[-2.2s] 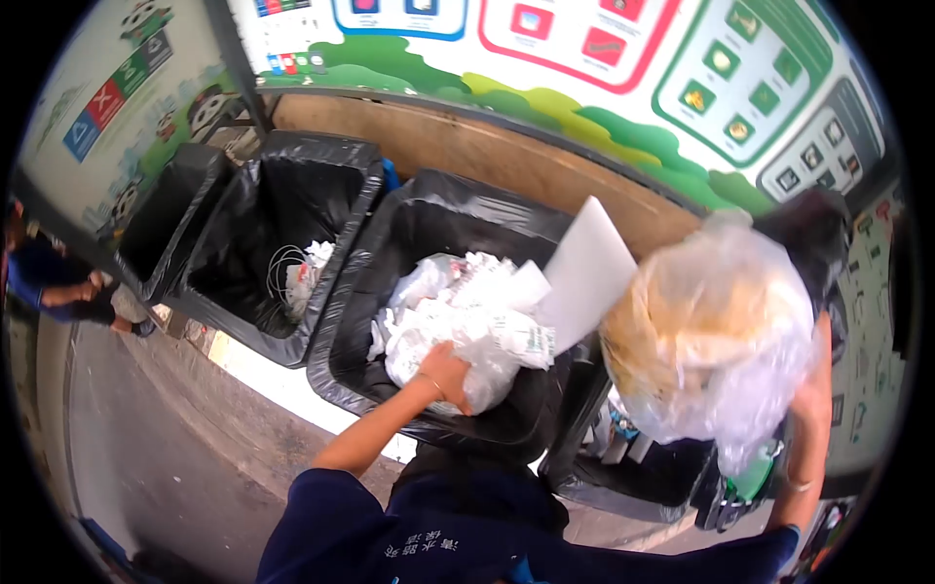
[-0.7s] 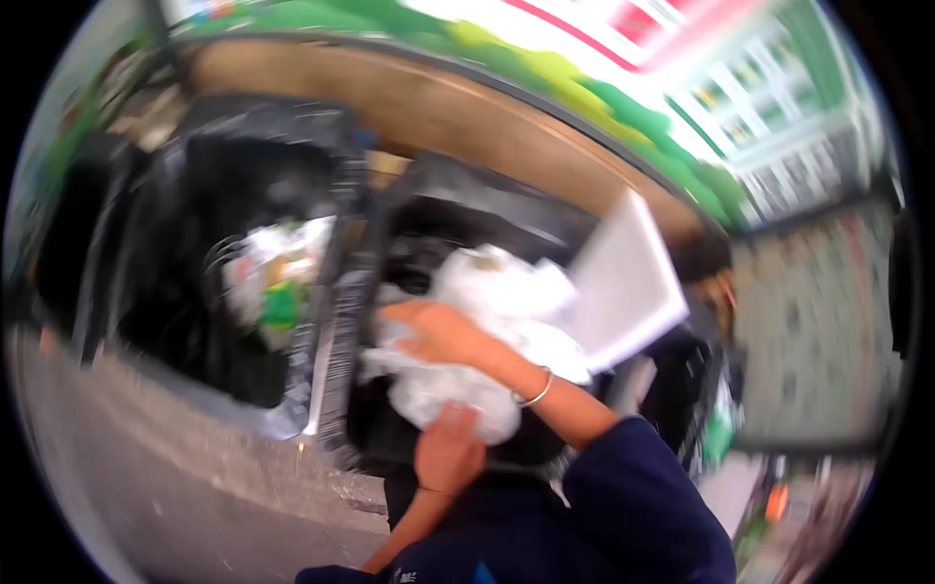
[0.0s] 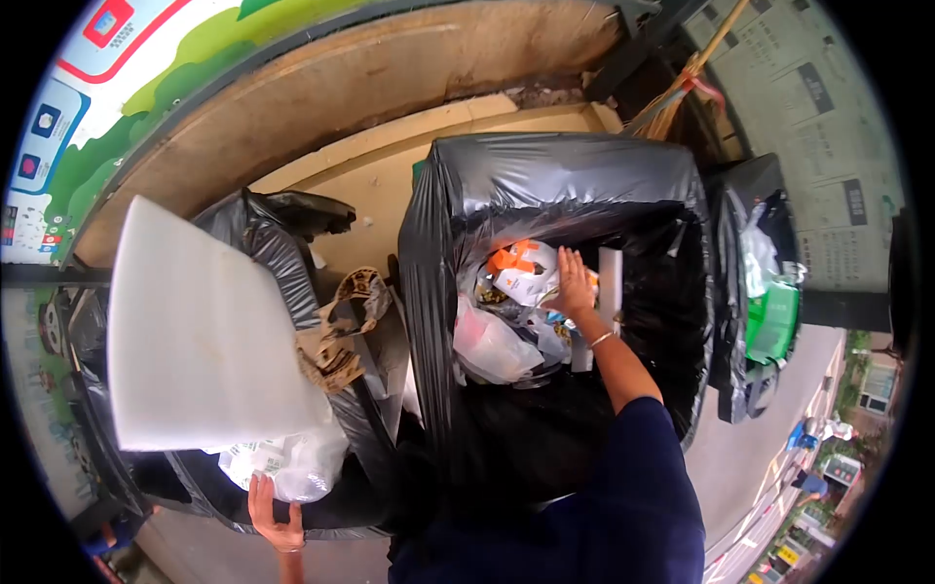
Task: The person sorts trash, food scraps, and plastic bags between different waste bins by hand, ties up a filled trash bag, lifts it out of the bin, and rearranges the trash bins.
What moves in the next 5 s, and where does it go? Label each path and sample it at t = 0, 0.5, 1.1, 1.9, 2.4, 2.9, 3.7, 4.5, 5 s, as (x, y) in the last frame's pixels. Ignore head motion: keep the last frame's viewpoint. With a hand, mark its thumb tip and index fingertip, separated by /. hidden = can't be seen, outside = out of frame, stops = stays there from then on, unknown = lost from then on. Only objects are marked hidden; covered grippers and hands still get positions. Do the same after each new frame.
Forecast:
white bag with orange handles: (526, 272) (541, 292) (289, 540) (280, 474) stops
white and pink plastic bag with red tip: (492, 345) (492, 345) (492, 345) (492, 345) (492, 345) (468, 324) (575, 323) hidden (184, 407)
left hand: (297, 503)/(268, 481) (297, 501)/(266, 479) (284, 517)/(258, 503) (322, 503)/(289, 487) (317, 504)/(292, 487) (308, 510)/(281, 493) (314, 501)/(288, 488) (306, 517)/(280, 498) (308, 481)/(302, 464)
right hand: (547, 306)/(565, 247) (577, 303)/(576, 298) outside (539, 334)/(576, 289) (508, 357)/(520, 318) (478, 361)/(500, 326) (577, 351)/(586, 344) unknown

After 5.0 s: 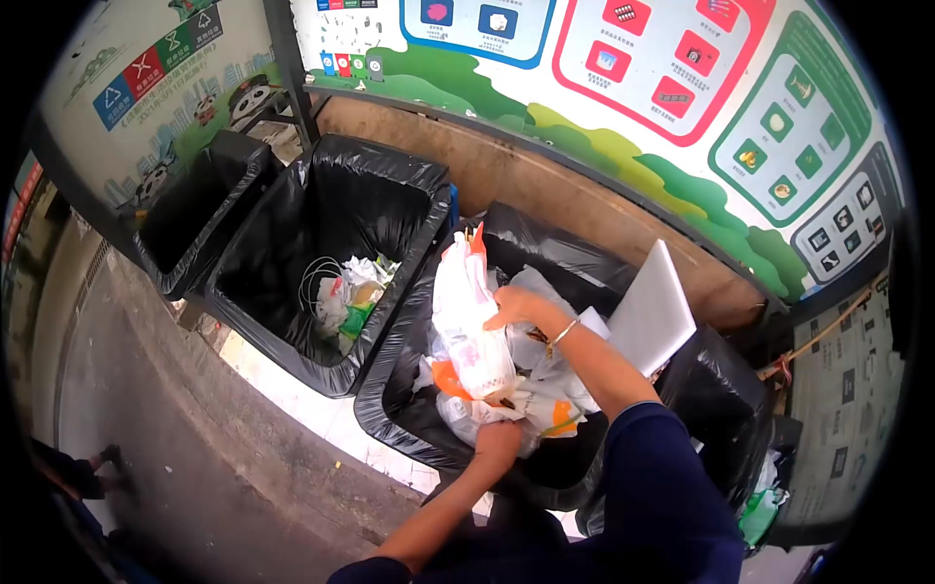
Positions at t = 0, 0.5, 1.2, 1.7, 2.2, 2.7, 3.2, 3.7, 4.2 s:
clear bag of green vegetable scraps: hidden hidden (611, 432) (607, 436) (614, 447) (654, 452) (730, 466) (745, 391) (489, 375)
left hand: (513, 439)/(517, 425) (525, 469)/(536, 439) (568, 469)/(552, 464) (564, 470)/(542, 472) (568, 468)/(546, 471) (567, 467)/(553, 470) (561, 475)/(559, 467) (478, 501)/(478, 492) (449, 464)/(405, 420)
right hand: (483, 332)/(493, 316) (614, 377)/(620, 345) (587, 445)/(610, 446) (595, 459)/(606, 446) (618, 471)/(617, 469) (662, 469)/(657, 467) (754, 487)/(754, 472) (821, 406)/(819, 379) (538, 428)/(524, 417)

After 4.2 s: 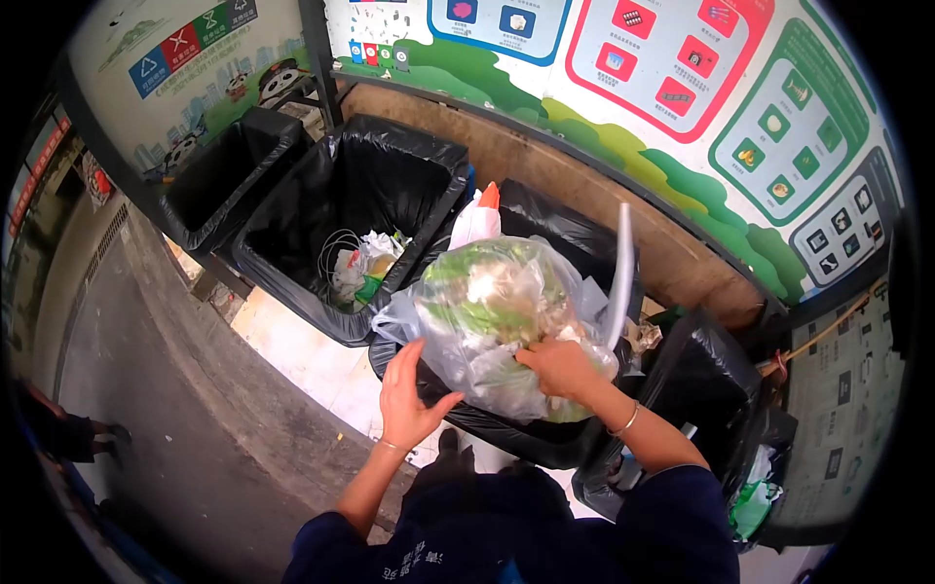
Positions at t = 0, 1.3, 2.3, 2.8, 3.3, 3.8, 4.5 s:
clear bag of green vegetable scraps: (500, 318) (526, 366) stops
clear bag of food containers and wrappers: hidden (687, 405) (569, 437) (597, 423) (614, 421) (584, 424) (629, 425)
left hand: (460, 391)/(424, 341) (462, 389)/(454, 352) (589, 433)/(567, 404) (589, 430)/(573, 404) (597, 426)/(568, 403) (601, 422)/(575, 404) (589, 430)/(571, 409)
right hand: (542, 373)/(529, 360) (661, 435)/(660, 420) (573, 423)/(582, 408) (593, 445)/(592, 437) (609, 456)/(607, 440) (593, 431)/(601, 420) (629, 446)/(629, 435)

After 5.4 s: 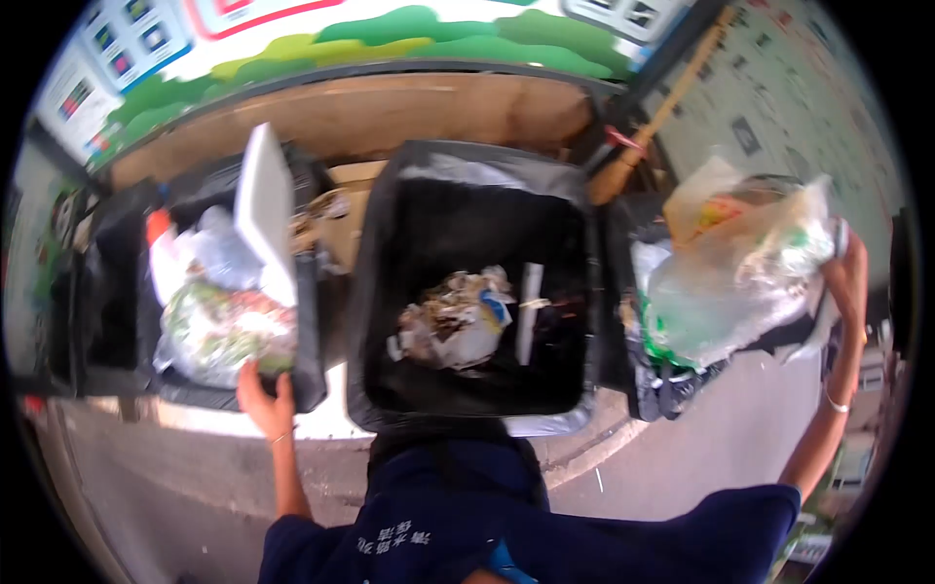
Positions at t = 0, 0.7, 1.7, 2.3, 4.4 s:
clear bag of food containers and wrappers: (738, 270) (658, 315) hidden hidden hidden
crumpled white paper waste: (467, 324) (467, 324) (450, 318) (435, 310) hidden
left hand: (280, 379)/(252, 363) (443, 373)/(431, 341) (456, 327)/(460, 318) (421, 314)/(409, 312) (242, 423)/(223, 396)
right hand: (821, 251)/(817, 227) (640, 356)/(637, 347) (622, 353)/(639, 339) (620, 364)/(648, 346) (416, 364)/(402, 335)

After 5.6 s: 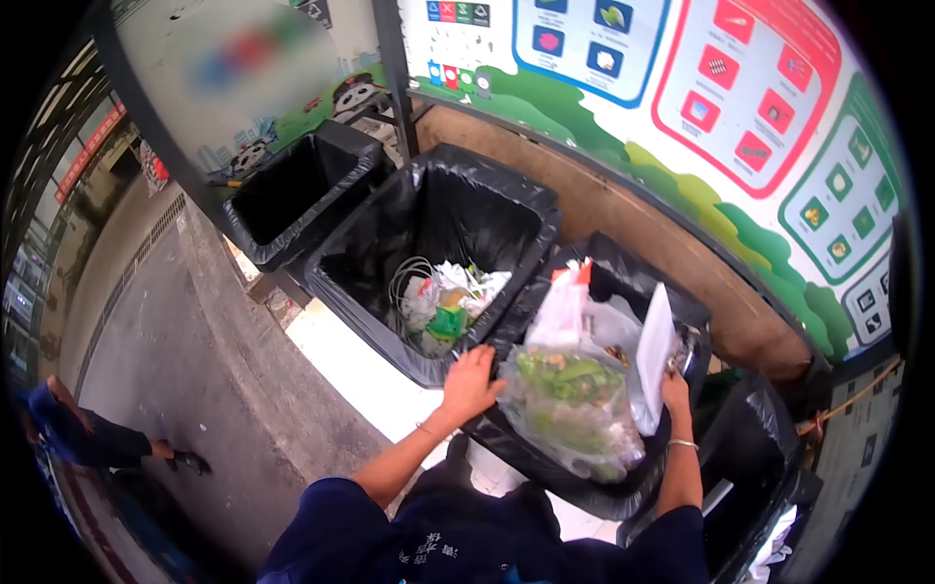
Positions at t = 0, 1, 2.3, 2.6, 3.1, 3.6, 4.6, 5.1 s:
large dark gray wheeled bin: (592, 380) (595, 381) (521, 486) (514, 479) (518, 471) (510, 479) (522, 464) (515, 475)
filled black trash bag: (592, 380) (592, 380) (592, 380) (592, 380) (592, 380) (514, 472) (520, 463) (507, 450)
left hand: (502, 381)/(489, 349) (483, 400)/(472, 393) (409, 442)/(424, 441) (409, 425)/(415, 442) (424, 427)/(431, 441) (406, 415)/(420, 433) (372, 455)/(387, 451) (366, 462)/(376, 461)
right hand: (664, 374)/(668, 366) (629, 480)/(669, 476) (462, 565)/(460, 546) (426, 517)/(428, 499) (429, 515)/(442, 501) (411, 537)/(419, 515) (402, 503)/(417, 484) (390, 520)/(397, 497)

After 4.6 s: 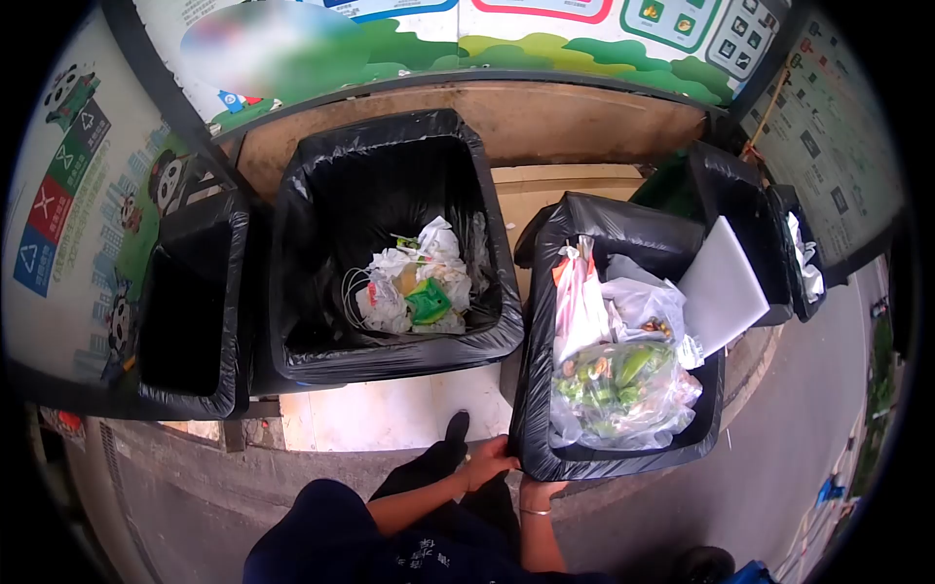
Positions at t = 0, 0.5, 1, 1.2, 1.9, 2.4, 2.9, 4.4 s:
filled black trash bag: (621, 343) (615, 340) (642, 346) (657, 347) (686, 325) (650, 320) (690, 344) (687, 341)
left hand: (519, 461)/(524, 445) (538, 469)/(539, 459) (608, 347)/(587, 352) (610, 307)/(591, 308) (591, 203)/(594, 205) (566, 303)/(545, 294) (469, 305)/(469, 287) (651, 305)/(653, 275)
right hand: (576, 466)/(565, 442) (600, 482)/(578, 464) (711, 460)/(707, 462) (748, 425)/(748, 431) (792, 392)/(790, 386) (738, 273)/(732, 273) (825, 345)/(822, 337) (718, 363)/(722, 354)

